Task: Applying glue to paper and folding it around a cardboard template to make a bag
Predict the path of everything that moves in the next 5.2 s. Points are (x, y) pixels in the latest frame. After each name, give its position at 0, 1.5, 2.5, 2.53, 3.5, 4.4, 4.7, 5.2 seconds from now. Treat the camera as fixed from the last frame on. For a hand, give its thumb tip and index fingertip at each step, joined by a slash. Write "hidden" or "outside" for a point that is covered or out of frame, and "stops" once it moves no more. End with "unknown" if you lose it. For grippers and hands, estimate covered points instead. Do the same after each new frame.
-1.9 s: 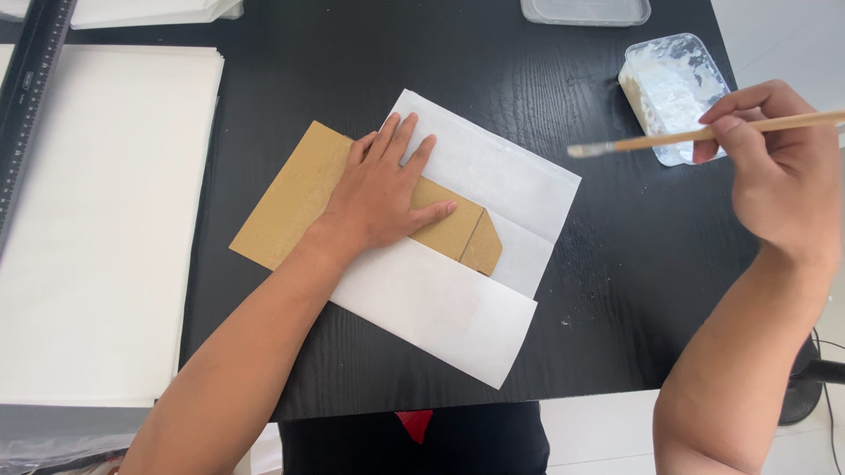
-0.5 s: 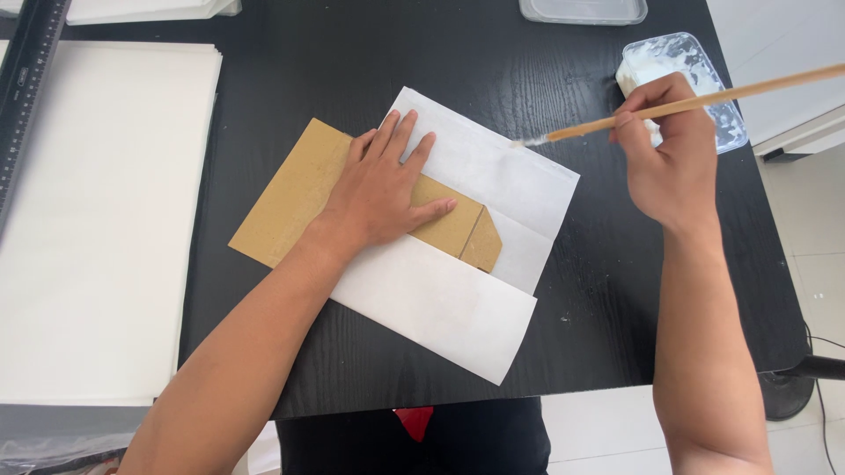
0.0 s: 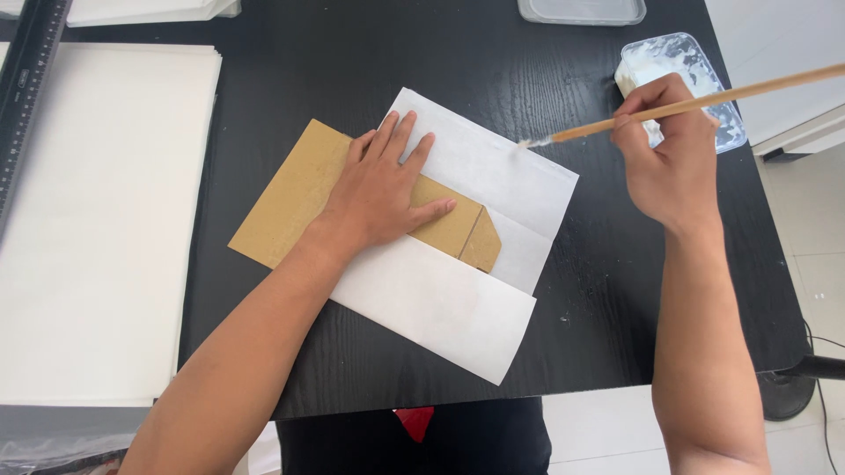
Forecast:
wooden glue brush: (692, 103) (701, 104) (724, 113) (725, 112) hidden (775, 104) (725, 109) (726, 111)
right hand: (623, 120)/(622, 120) (644, 126)/(637, 123) (678, 132)/(669, 130) (676, 129)/(666, 127) unknown

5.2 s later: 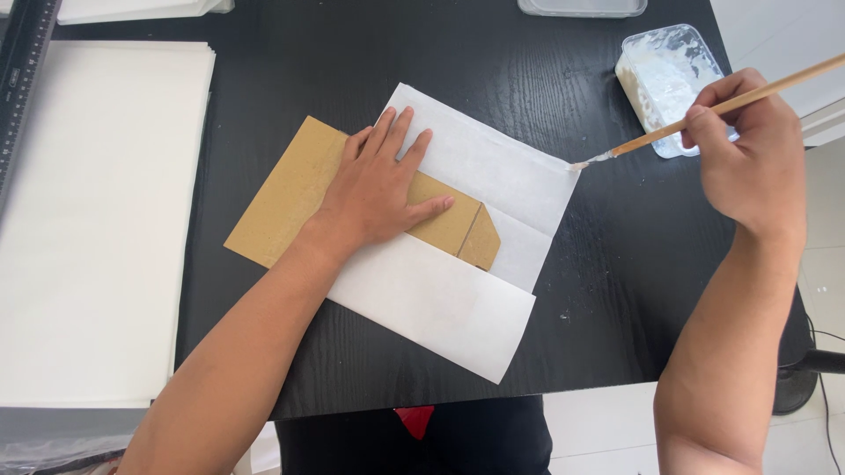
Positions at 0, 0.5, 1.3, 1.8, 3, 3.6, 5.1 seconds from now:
wooden glue brush: (729, 104) (724, 99) (664, 105) (671, 105) (646, 110) (676, 101) (680, 105)
right hand: (699, 113)/(690, 122) (686, 102)/(688, 100) (580, 104)/(592, 113) (593, 112)/(601, 118) (567, 113)/(567, 114) (602, 113)/(603, 110) (625, 110)/(623, 108)

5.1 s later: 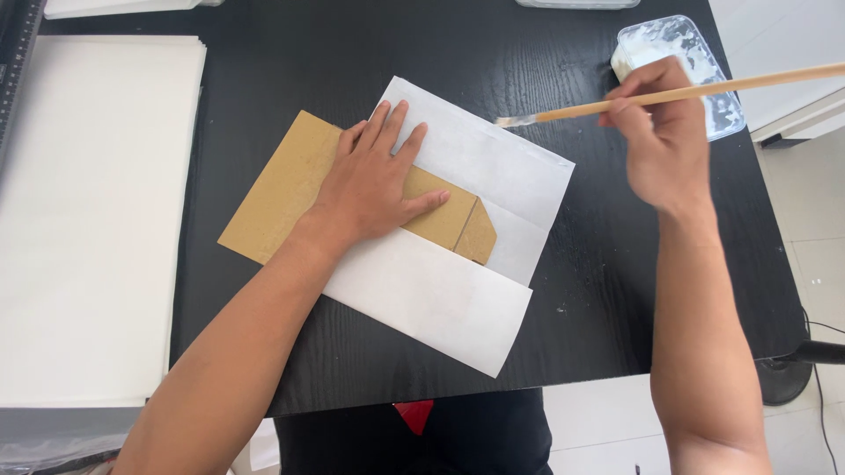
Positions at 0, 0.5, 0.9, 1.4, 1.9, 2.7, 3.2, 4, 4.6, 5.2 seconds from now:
wooden glue brush: (676, 95) (668, 98) (688, 93) (703, 94) (720, 101) (722, 108) (690, 94) (688, 99) (702, 99) (727, 102)
right hand: (621, 101)/(619, 99) (603, 98)/(606, 98) (629, 105)/(628, 103) (652, 110)/(649, 107) (683, 115)/(674, 110) (686, 124)/(676, 125) (632, 93)/(643, 106) (626, 100)/(633, 108) (645, 113)/(646, 129) (686, 120)/(687, 130)

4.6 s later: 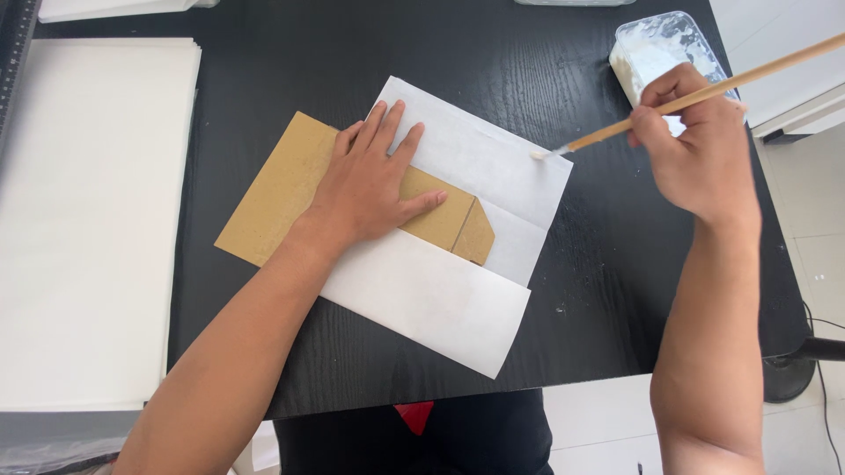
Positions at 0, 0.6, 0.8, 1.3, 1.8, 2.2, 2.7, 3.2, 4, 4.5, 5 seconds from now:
wooden glue brush: (700, 96) (725, 99) (725, 99) (724, 99) (703, 98) (706, 95) (687, 99) (697, 100) (723, 104) (699, 97) (715, 101)
right hand: (642, 110)/(643, 126) (684, 117)/(685, 127) (686, 100)/(684, 113) (687, 102)/(687, 111) (652, 99)/(657, 104) (648, 107)/(653, 114) (615, 108)/(620, 113) (637, 112)/(641, 122) (680, 117)/(675, 127) (646, 99)/(631, 131) (674, 106)/(661, 145)

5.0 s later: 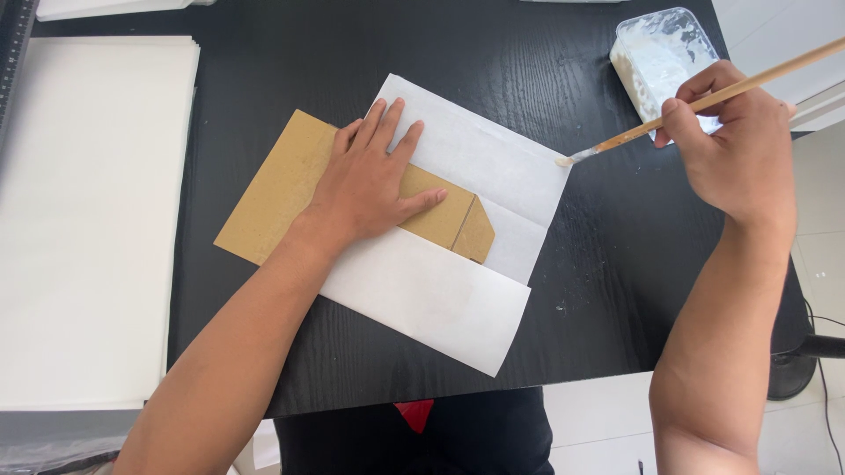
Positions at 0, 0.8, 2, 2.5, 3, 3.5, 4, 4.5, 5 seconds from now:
wooden glue brush: (716, 98) (707, 95) (773, 129) (750, 147) (747, 164) stops
left hand: (443, 189)/(418, 124) (443, 189)/(418, 124) (444, 191)/(421, 127) (445, 173)/(432, 144) (342, 314)/(328, 297) (343, 359)/(330, 317) (357, 346)/(364, 287) (362, 352)/(369, 292) (365, 355)/(369, 290)
right hand: (675, 103)/(661, 143) (656, 98)/(643, 133) (745, 138)/(766, 110) (786, 190)/(799, 167) (775, 259)/(767, 253) (465, 278)/(450, 236) (460, 275)/(440, 228) (581, 231)/(548, 221) (606, 243)/(563, 211)

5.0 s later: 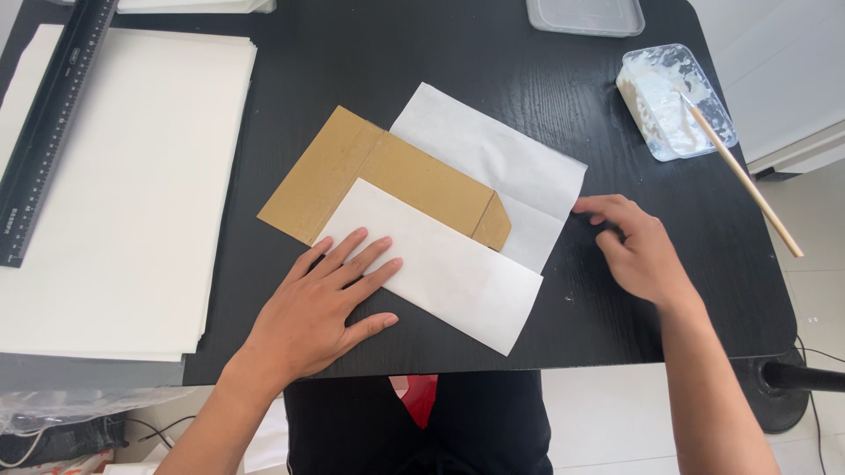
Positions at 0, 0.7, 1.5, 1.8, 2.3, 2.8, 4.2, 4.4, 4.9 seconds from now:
folded white paper sheet: (457, 220) (460, 221) (459, 202) (451, 226) (450, 219) stops
left hand: (393, 318)/(400, 260) (394, 325)/(398, 261) (399, 305)/(405, 257) (416, 282)/(419, 239) (420, 276)/(417, 234) stops
right hand: (612, 237)/(573, 207) (513, 112)/(509, 125) (507, 108)/(507, 112) (475, 171)/(471, 171) (462, 208)/(462, 207) (464, 212)/(465, 216) (469, 207)/(468, 212) (468, 212)/(468, 219) (465, 219)/(470, 222)

